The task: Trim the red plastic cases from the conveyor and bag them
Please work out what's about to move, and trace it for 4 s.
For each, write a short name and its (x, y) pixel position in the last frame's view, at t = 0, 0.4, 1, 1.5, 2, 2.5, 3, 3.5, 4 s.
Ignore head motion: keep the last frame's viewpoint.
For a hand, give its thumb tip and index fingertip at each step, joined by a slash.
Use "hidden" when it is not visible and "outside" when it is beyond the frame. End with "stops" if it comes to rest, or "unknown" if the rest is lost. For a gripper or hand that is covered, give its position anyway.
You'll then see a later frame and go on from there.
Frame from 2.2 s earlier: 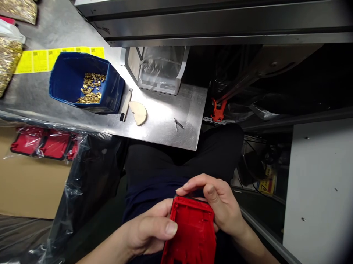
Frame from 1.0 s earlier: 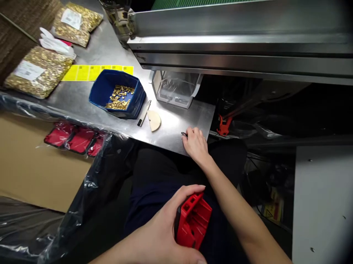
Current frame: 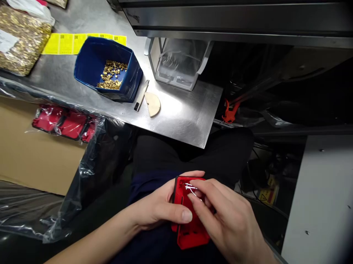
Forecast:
red plastic case with black trim: (188, 210) (188, 213) (194, 212) (192, 210) (182, 194) (172, 176) (184, 168) (185, 167) (155, 179)
small metal clippers: (192, 188) (190, 188) (218, 146) (202, 161) (202, 136) (193, 124) stops
left hand: (192, 220)/(202, 175) (196, 227)/(202, 176) (193, 221)/(201, 177) (193, 220)/(202, 175) (168, 175)/(197, 167) (157, 156)/(187, 159) (168, 153)/(179, 151) (172, 159)/(182, 152) (144, 164)/(164, 154)
right hand: (196, 199)/(190, 191) (195, 196)/(189, 187) (212, 151)/(213, 143) (201, 168)/(202, 160) (198, 135)/(200, 135) (198, 143)/(195, 139) (193, 166)/(191, 176) (194, 153)/(195, 171) (174, 137)/(174, 143)

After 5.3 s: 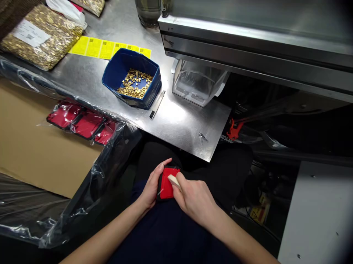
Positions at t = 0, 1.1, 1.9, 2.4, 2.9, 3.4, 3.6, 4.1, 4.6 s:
beige half-round pad: (174, 180) (172, 176) (192, 178) (180, 186) (181, 181) (172, 185) (175, 190) (181, 186) (180, 184)
left hand: (162, 163)/(170, 159) (165, 165)/(173, 163) (166, 163)/(176, 164) (169, 163)/(178, 167) (171, 161)/(179, 167) (173, 161)/(180, 170) (174, 162)/(180, 172) (172, 162)/(178, 172) (172, 163)/(177, 173)
right hand: (174, 181)/(174, 180) (175, 181)/(176, 182) (192, 181)/(191, 183) (180, 188)/(183, 188) (181, 187)/(184, 186) (180, 191)/(183, 191) (181, 193)/(184, 193) (180, 189)/(183, 190) (179, 189)/(181, 189)

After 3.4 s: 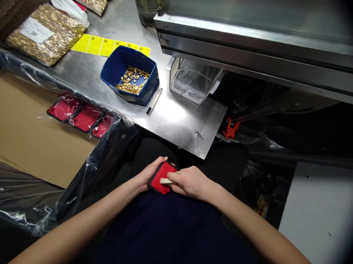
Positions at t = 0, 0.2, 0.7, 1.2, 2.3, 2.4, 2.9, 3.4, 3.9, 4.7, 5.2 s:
red plastic case with black trim: (163, 177) (165, 178) (163, 181) (163, 180) (164, 180) (163, 179) (164, 179) (160, 181) (161, 170) (171, 172) (191, 175)
beige half-round pad: (166, 181) (168, 186) (173, 182) (174, 181) (170, 188) (162, 187) (162, 189) (173, 128) (171, 116) stops
orange air blow gun: (231, 129) (231, 129) (231, 129) (231, 129) (231, 129) (231, 129) (231, 129) (231, 129) (231, 129) (205, 173) (227, 165)
left hand: (168, 157)/(175, 167) (169, 158)/(175, 169) (167, 159)/(173, 169) (166, 159)/(172, 169) (170, 159)/(174, 170) (170, 159)/(173, 170) (170, 159)/(174, 170) (159, 160)/(173, 165) (157, 155)/(171, 158) (172, 167)/(170, 152) (180, 181)/(199, 159)
right hand: (173, 187)/(176, 186) (173, 189)/(177, 188) (173, 185)/(176, 186) (172, 185)/(175, 185) (173, 191)/(176, 189) (171, 192)/(174, 190) (167, 191)/(169, 189) (179, 128)/(183, 123) (241, 138)/(236, 127) (215, 178)/(215, 175) (232, 167)/(230, 166)

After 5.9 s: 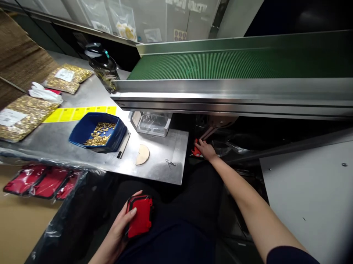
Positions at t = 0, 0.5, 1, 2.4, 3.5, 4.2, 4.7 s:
red plastic case with black trim: (140, 216) (142, 213) (145, 210) (150, 178) (147, 166) stops
orange air blow gun: (196, 150) (199, 150) (200, 150) (198, 148) (221, 172) (230, 184) (234, 182)
left hand: (138, 205)/(139, 192) (140, 203)/(141, 190) (142, 197)/(146, 188) (149, 167)/(148, 166) (206, 163)/(205, 164) (224, 154)/(224, 158) (227, 155)/(227, 159)
right hand: (198, 150)/(195, 144) (205, 149)/(200, 141) (202, 148)/(204, 151) (206, 153)/(207, 152) (224, 167)/(219, 166) (234, 178)/(223, 177) (233, 182)/(228, 181)

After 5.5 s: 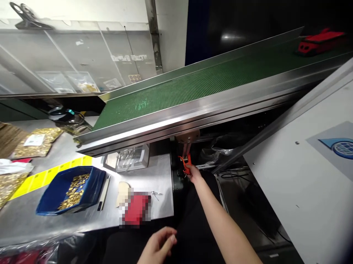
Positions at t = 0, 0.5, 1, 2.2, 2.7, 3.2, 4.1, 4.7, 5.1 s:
red plastic case with black trim: (136, 209) (136, 209) (136, 209) (136, 209) (136, 209) (136, 209) (136, 209) (136, 209) (145, 210)
clear plastic bag: hidden hidden hidden (154, 191) (158, 208) (162, 214) (161, 225) outside (120, 262)
left hand: (177, 235)/(179, 236) (128, 238)/(132, 254) (139, 152)/(136, 153) (156, 209)/(153, 205) (146, 208)/(146, 209) (148, 208)/(141, 217) (157, 230)/(154, 229) outside (112, 257)/outside
right hand: (185, 161)/(184, 163) (193, 177)/(195, 174) (198, 187)/(197, 186) (149, 198)/(158, 203) (171, 204)/(177, 211) (181, 211)/(181, 215) (167, 226)/(165, 216) (128, 230)/(129, 234) (143, 218)/(146, 216)

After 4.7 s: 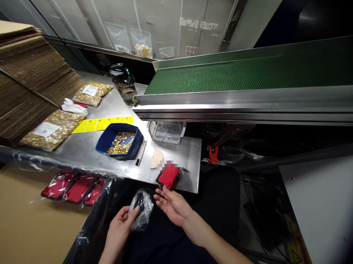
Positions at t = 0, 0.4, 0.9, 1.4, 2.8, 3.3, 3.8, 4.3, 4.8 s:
red plastic case with black trim: (168, 176) (172, 178) (153, 217) (159, 214) (171, 218) (170, 213) (170, 223) (173, 224) (172, 228)
clear plastic bag: (141, 209) (151, 206) (150, 211) (155, 209) (166, 224) (168, 212) (171, 217) (176, 222) (172, 230)
left hand: (141, 207)/(138, 211) (147, 200)/(145, 207) (146, 199)/(147, 206) (149, 210)/(150, 207) (158, 229)/(172, 200) (156, 207)/(173, 200) (171, 225)/(178, 203) (178, 206)/(184, 202) (183, 215)/(185, 217)
right hand: (165, 185)/(161, 189) (176, 182)/(175, 181) (167, 227)/(165, 224) (169, 219)/(168, 216) (177, 207)/(181, 210) (173, 211)/(175, 201) (172, 213)/(171, 216) (183, 195)/(185, 193) (186, 230)/(178, 215)

